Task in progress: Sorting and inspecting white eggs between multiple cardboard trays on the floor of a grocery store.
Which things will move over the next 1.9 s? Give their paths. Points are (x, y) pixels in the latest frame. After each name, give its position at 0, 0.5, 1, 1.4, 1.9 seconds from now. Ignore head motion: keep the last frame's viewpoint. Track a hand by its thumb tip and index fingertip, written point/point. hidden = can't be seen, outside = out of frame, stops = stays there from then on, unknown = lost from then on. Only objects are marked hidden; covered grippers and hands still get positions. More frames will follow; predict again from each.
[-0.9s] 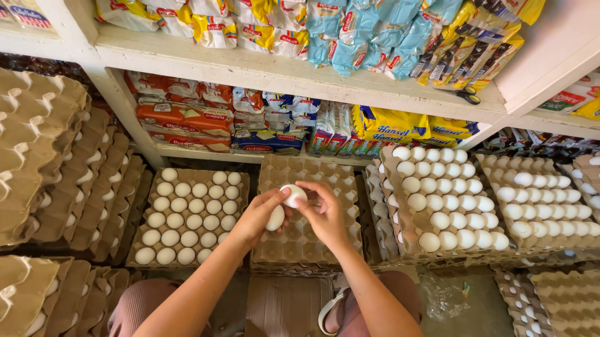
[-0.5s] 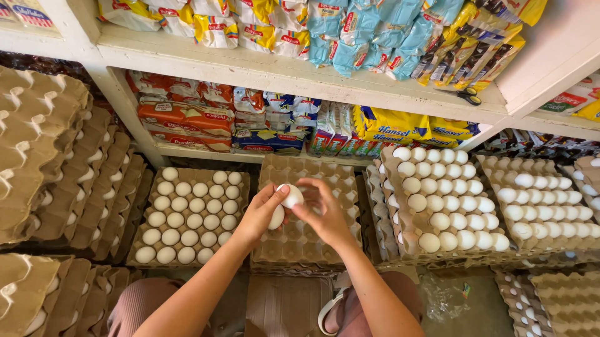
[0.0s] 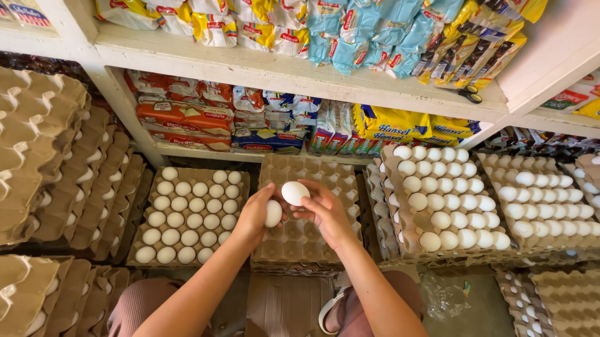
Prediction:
white egg: (273, 213) (227, 169) (181, 172) (192, 177) (194, 180)
white egg: (295, 193) (296, 189) (216, 177) (207, 178) (209, 180)
left hand: (270, 185)/(283, 194) (222, 164)/(229, 164) (183, 164)/(172, 166) (198, 184)/(188, 172) (201, 183)/(190, 174)
right hand: (304, 200)/(300, 182) (305, 191)/(295, 177) (211, 184)/(218, 168) (209, 184)/(204, 170) (212, 185)/(206, 171)

